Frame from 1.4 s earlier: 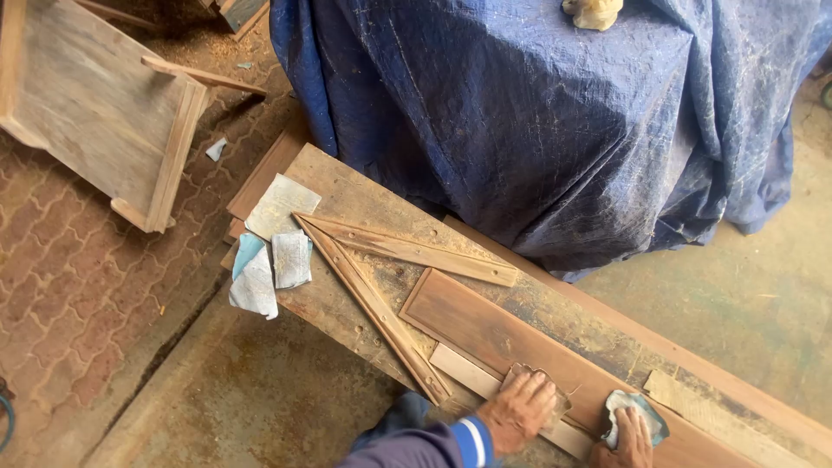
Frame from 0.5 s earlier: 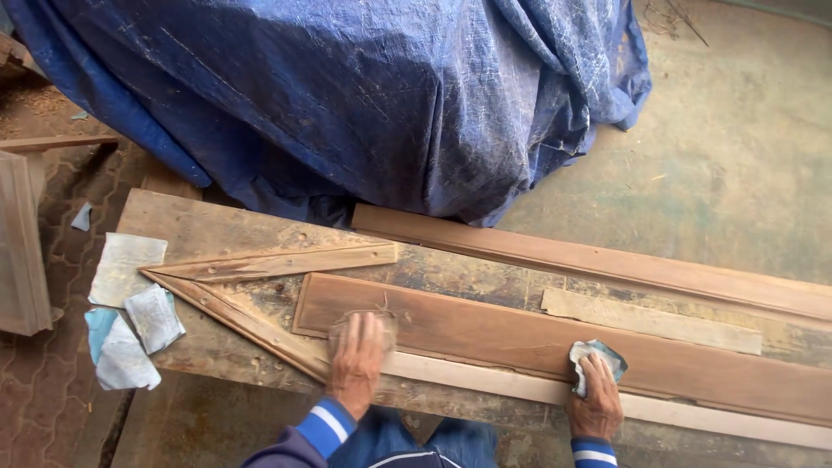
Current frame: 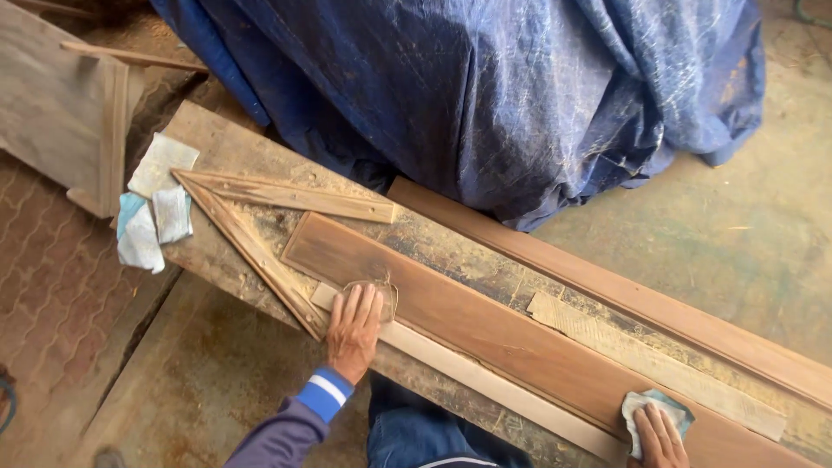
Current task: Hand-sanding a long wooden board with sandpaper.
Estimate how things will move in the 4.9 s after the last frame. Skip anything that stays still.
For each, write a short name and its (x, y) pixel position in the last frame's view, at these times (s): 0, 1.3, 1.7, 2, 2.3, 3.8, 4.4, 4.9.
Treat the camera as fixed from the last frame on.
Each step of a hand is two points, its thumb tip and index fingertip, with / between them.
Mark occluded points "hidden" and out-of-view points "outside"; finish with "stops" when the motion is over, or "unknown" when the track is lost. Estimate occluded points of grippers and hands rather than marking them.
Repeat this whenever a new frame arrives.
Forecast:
blue and white sandpaper piece: (655, 419) (663, 399) (593, 382) (424, 307) (485, 333) (423, 282) (687, 437) (690, 397)
worn brown sandpaper pad: (370, 302) (463, 313) (351, 263) (330, 248) (321, 249) (318, 254) (373, 266) (444, 277)
left hand: (376, 321)/(379, 292) (480, 324)/(479, 304) (374, 267)/(369, 257) (348, 261)/(332, 236) (343, 264)/(325, 238) (336, 270)/(327, 244) (397, 276)/(393, 251) (472, 282)/(462, 262)
right hand: (636, 444)/(637, 408) (639, 399)/(643, 388) (568, 394)/(558, 373) (428, 330)/(412, 309) (477, 352)/(464, 331) (424, 301)/(420, 277) (661, 443)/(675, 422) (674, 407)/(674, 394)

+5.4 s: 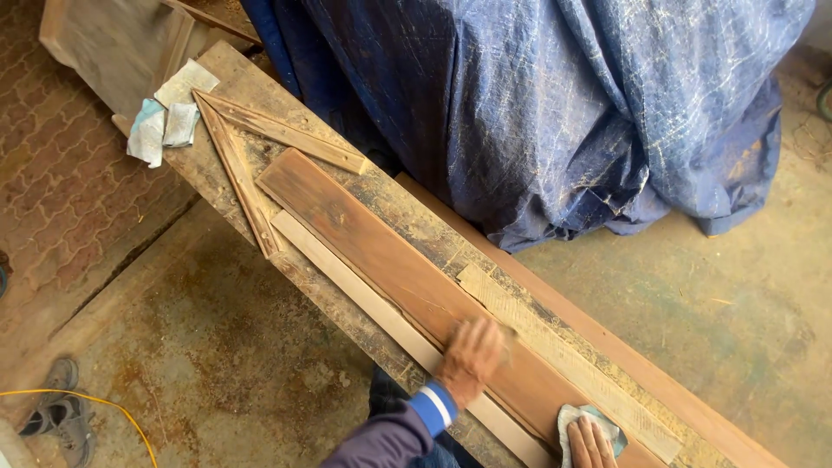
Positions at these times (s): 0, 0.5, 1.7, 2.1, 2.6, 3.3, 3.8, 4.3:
blue and white sandpaper piece: (589, 432) (588, 430) outside (486, 388) (466, 364) (597, 440) (594, 418) (562, 389)
worn brown sandpaper pad: (485, 338) (507, 383) (351, 271) (368, 284) (367, 274) (366, 272) stops
left hand: (478, 338)/(487, 321) (500, 382)/(508, 364) (368, 288)/(361, 263) (373, 305)/(382, 278) (368, 295)/(381, 273) stops
right hand: (571, 437)/(574, 420) (566, 445)/(570, 419) outside (479, 401)/(486, 381) (462, 373)/(471, 357) (567, 418)/(576, 415) (569, 406)/(579, 399) (546, 387)/(557, 377)

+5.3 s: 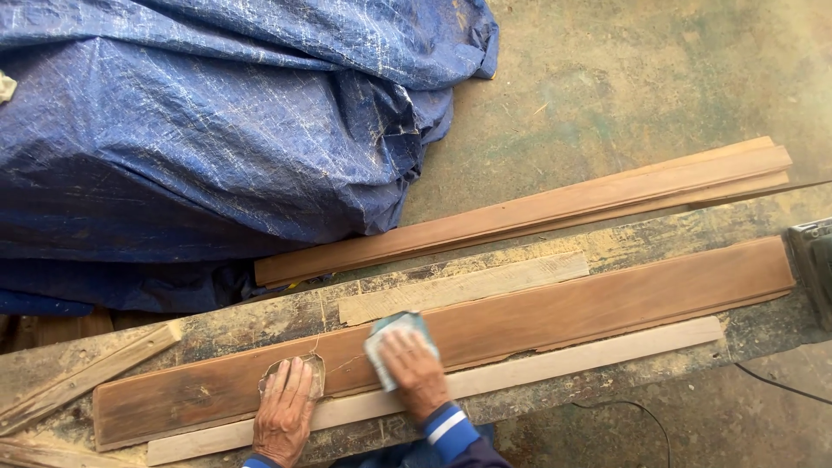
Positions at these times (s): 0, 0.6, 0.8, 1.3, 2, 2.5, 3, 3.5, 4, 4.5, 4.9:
blue and white sandpaper piece: (400, 344) (622, 297) (641, 300) (657, 301) (666, 306) (675, 317) (465, 341) (440, 349) (607, 319) (708, 265) (580, 315)
worn brown sandpaper pad: (294, 377) (407, 361) (483, 348) (533, 344) (489, 344) (423, 337) (358, 343) (346, 359) (345, 364) (571, 304) (476, 314)
left hand: (312, 397)/(310, 366) (408, 377)/(430, 354) (481, 364)/(501, 342) (536, 358)/(552, 335) (511, 355)/(512, 333) (426, 349)/(436, 328) (379, 357)/(364, 329) (370, 370)/(354, 343) (371, 370)/(350, 349) (584, 321)/(585, 292) (484, 330)/(485, 303)
right hand: (410, 356)/(395, 335) (619, 317)/(609, 292) (636, 323)/(626, 296) (650, 320)/(639, 296) (657, 334)/(650, 303) (665, 351)/(658, 321) (479, 364)/(454, 342) (441, 378)/(421, 353) (593, 336)/(590, 311) (694, 282)/(686, 258) (572, 331)/(565, 308)

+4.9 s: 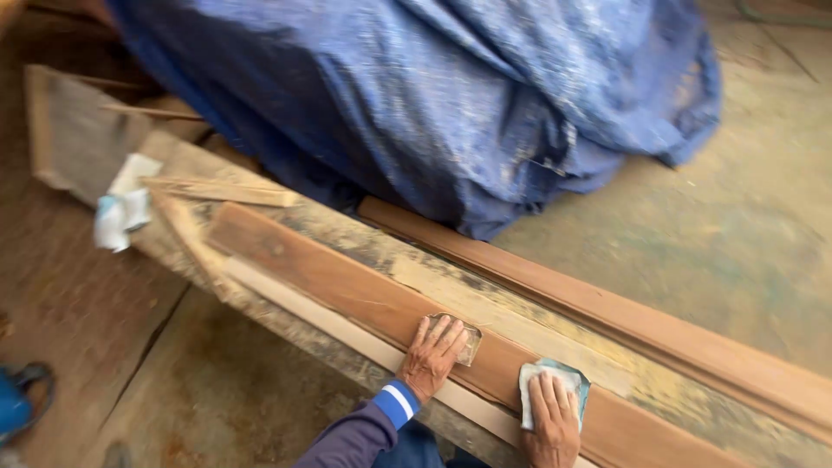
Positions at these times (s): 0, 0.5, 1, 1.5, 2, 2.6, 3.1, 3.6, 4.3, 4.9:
long reddish-brown wooden board: (465, 351) (465, 351) (465, 351) (465, 351) (465, 351) (309, 278) (273, 324) (233, 290) (244, 284) (231, 289)
blue and white sandpaper piece: (553, 390) (468, 330) (406, 286) (191, 248) (236, 283) (289, 312) (291, 348) (179, 254) (118, 274) (108, 288)
worn brown sandpaper pad: (452, 338) (310, 329) (131, 306) (74, 221) (82, 228) stops
left hand: (453, 356)/(465, 332) (306, 353)/(299, 324) (131, 319)/(116, 298) (77, 233)/(63, 205) (141, 238)/(135, 216) unknown

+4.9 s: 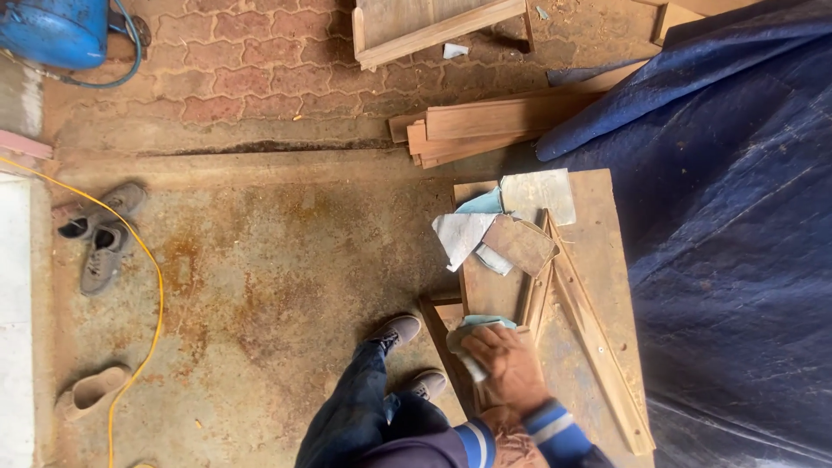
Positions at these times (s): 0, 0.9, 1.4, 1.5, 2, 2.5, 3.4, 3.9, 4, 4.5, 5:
long reddish-brown wooden board: (507, 400) (511, 390) (514, 385) (512, 393) (520, 414) outside outside outside outside outside outside
blue and white sandpaper piece: (481, 338) (529, 322) (552, 322) (509, 337) (609, 384) (529, 335) (502, 384) (524, 435) (506, 372) (530, 463) outside
left hand: (562, 460)/(576, 437) (565, 450)/(565, 435) (551, 458)/(573, 427) (554, 460)/(577, 427) (548, 438)/(568, 417) (502, 339)/(493, 320) (522, 337)/(506, 317) stops
right hand: (490, 349)/(473, 334) (520, 343)/(493, 327) (555, 344)/(541, 329) (508, 352)/(493, 335) (601, 406)/(602, 385) (502, 357)/(532, 334) (484, 392)/(495, 370) (503, 432)/(514, 410) (487, 385)/(497, 362) (509, 458)/(521, 439) outside/(530, 466)

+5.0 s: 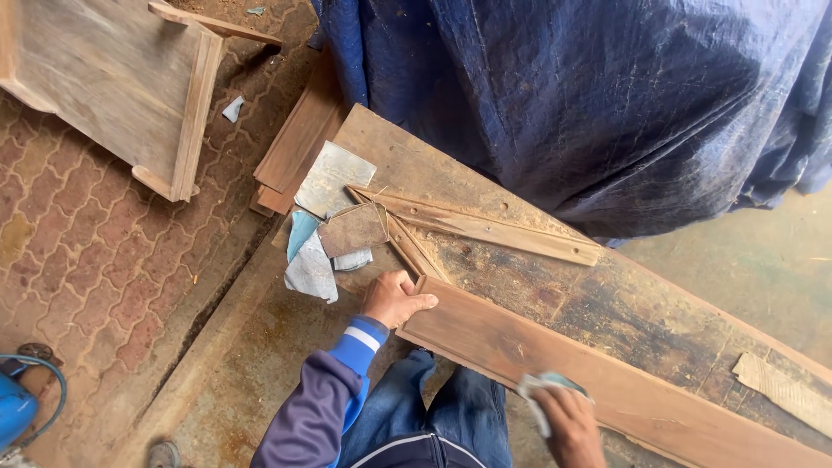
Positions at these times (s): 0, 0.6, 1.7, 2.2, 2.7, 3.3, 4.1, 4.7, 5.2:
long reddish-brown wooden board: (630, 400) (614, 400) (700, 442) (666, 429) (635, 419) (621, 406) (750, 467) outside outside
blue and white sandpaper piece: (550, 396) (488, 373) (608, 431) (529, 395) (428, 344) (430, 348) (548, 401) (635, 436) (657, 446)
left hand: (433, 300)/(408, 299) (433, 306)/(408, 301) (435, 306)/(408, 302) (432, 308)/(407, 304) (433, 308)/(407, 305) (433, 310)/(406, 306) (476, 323)/(463, 285) (566, 344)/(554, 306) (567, 348)/(553, 313)
right hand: (529, 406)/(524, 386) (471, 387)/(462, 364) (584, 437)/(582, 416) (519, 412)/(514, 392) (428, 366)/(419, 346) (425, 370)/(419, 350) (541, 416)/(541, 398) (637, 454)/(634, 431) (654, 463)/(655, 443)

